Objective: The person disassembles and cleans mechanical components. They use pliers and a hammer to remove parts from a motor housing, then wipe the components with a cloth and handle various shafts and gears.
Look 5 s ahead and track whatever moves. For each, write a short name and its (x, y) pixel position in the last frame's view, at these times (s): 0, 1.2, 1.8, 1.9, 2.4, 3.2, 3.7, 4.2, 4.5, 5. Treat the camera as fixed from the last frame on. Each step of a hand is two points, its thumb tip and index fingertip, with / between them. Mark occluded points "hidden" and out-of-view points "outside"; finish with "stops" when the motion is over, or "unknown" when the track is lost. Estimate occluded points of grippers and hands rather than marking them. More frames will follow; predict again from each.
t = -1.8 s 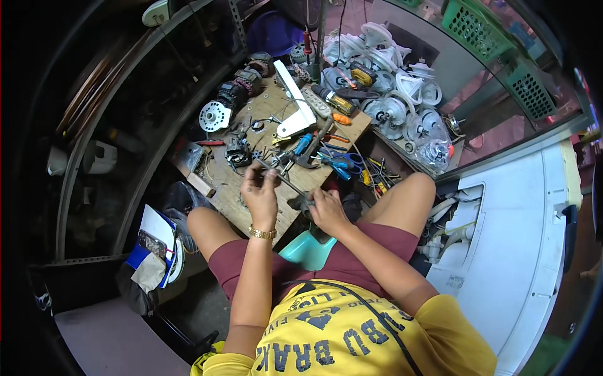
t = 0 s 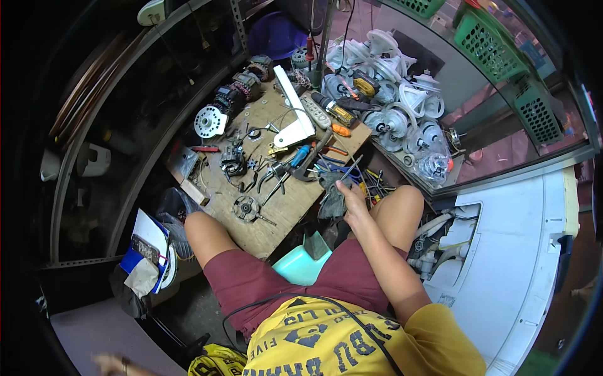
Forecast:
grey cleaning cloth: (333, 196) (358, 154) (303, 203) (315, 200) (323, 161) (341, 193) (283, 198) (300, 192) (312, 189) (294, 208)
thin steel shaft: (345, 176) (323, 201) (323, 191) (324, 191) (316, 196) (272, 205) (272, 221) (324, 172) (331, 174) (296, 196)
left hand: (96, 331)/(96, 332) (303, 227)/(300, 244) (309, 228)/(304, 228) (306, 230)/(301, 231) (300, 226)/(300, 242) (261, 236)/(267, 248) (263, 236)/(266, 243) (290, 202)/(282, 201) (318, 202)/(314, 202) (251, 203)/(241, 196)
right hand: (342, 183)/(342, 179) (385, 145)/(379, 139) (318, 198)/(326, 183) (318, 193)/(326, 180) (354, 146)/(347, 139) (342, 175)/(343, 174) (296, 210)/(288, 193) (327, 192)/(325, 191) (324, 190)/(325, 188) (313, 199)/(315, 194)

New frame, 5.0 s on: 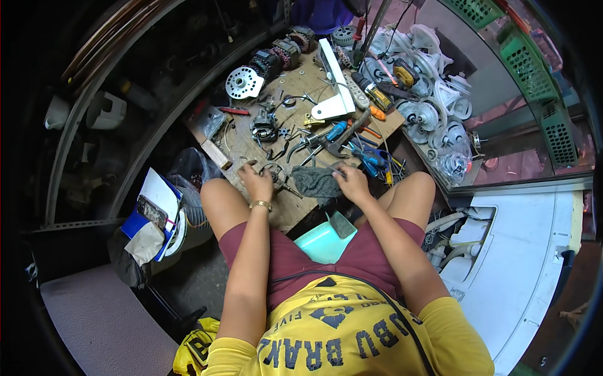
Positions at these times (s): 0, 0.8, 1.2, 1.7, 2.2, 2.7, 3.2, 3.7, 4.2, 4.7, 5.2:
left hand: (266, 173)/(255, 164) (195, 194)/(183, 185) (219, 291)/(221, 294) (207, 282)/(201, 286) (221, 291)/(216, 295) (217, 220)/(214, 223) (217, 227)/(218, 231) (218, 259)/(224, 263) (226, 287)/(233, 294) (237, 289)/(237, 294) (232, 304)/(231, 308)
right hand: (336, 175)/(338, 170) (336, 185)/(334, 172) (410, 175)/(410, 166) (437, 237)/(439, 231) (423, 256)/(423, 253) (415, 243)/(416, 240) (416, 240)/(420, 240) (414, 244)/(419, 239) (416, 246)/(423, 239) (418, 251)/(424, 244) (417, 242)/(422, 234)

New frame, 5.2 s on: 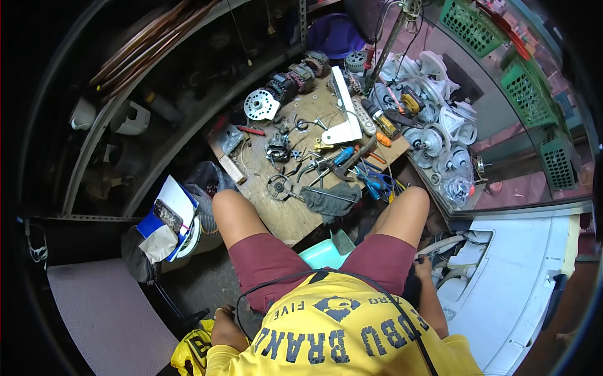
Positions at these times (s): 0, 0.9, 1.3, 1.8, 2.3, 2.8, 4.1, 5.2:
round blue-grey metal stand with holes: hidden hidden hidden (163, 344) (165, 319) (169, 342) (171, 310) (173, 305)
left hand: (236, 308)/(234, 312) (230, 300)/(232, 306) (233, 302)/(233, 306) (231, 294)/(229, 290) (198, 253)/(188, 247) (202, 290)/(192, 283) (208, 293)/(202, 291) (202, 286)/(201, 286)
right hand: (414, 263)/(420, 256) (394, 269)/(395, 270) (396, 270)/(398, 270) (396, 266)/(397, 266) (419, 255)/(420, 257) (446, 214)/(446, 217) (341, 224)/(342, 219) (347, 185)/(349, 172)

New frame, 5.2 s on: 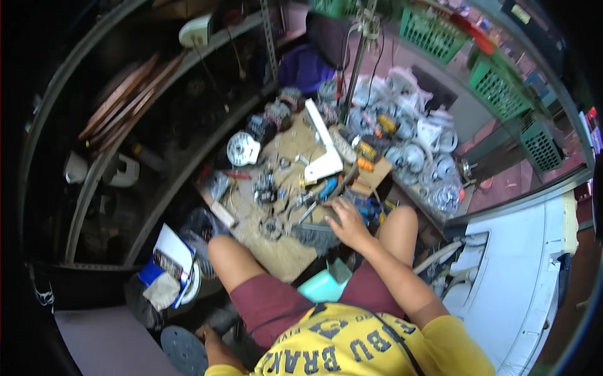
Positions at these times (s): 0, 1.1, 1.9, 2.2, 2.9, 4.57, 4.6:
claw hammer: (338, 189) (338, 189) (338, 189) (331, 193) (324, 224) (90, 317) (87, 314)
motor rotor with shaft: (310, 209) (310, 209) (301, 202) (298, 199) (247, 273) (177, 328) (176, 328)
left hand: (210, 330)/(209, 330) (194, 254)/(187, 249) (304, 201)/(302, 196) (300, 206)/(292, 196) (250, 290)/(216, 271) (191, 329)/(174, 324) (190, 329)/(174, 324)
right hand: (329, 219)/(329, 207) (323, 230)/(322, 223) (335, 197)/(332, 191) (331, 193)/(326, 191) (314, 226)/(310, 227) (107, 349)/(102, 342) (113, 352)/(107, 346)

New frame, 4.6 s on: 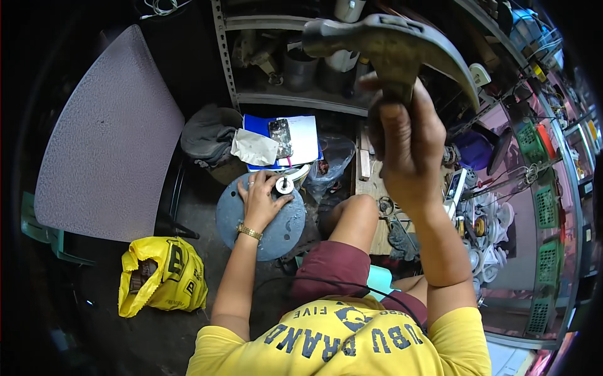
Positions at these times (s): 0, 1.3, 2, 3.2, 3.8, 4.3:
claw hammer: (396, 75) (373, 155) (312, 175) (383, 47) (313, 167) (345, 74)
left hand: (291, 200)/(280, 180) (266, 250)/(257, 245) (266, 206)/(291, 191) (255, 205)/(267, 187) (297, 198)/(288, 182) (291, 202)/(280, 185)
right hand: (363, 119)/(361, 107) (365, 160)/(364, 149) (315, 184)/(317, 170) (364, 100)/(362, 97) (310, 173)/(320, 167) (337, 117)/(337, 117)

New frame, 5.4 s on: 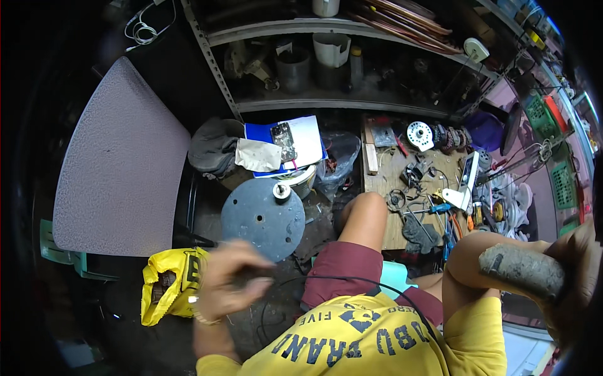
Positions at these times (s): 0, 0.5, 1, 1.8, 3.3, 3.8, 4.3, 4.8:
claw hammer: (532, 271) (534, 264) (503, 231) (292, 179) (297, 171) (291, 78) (414, 72) (295, 166)

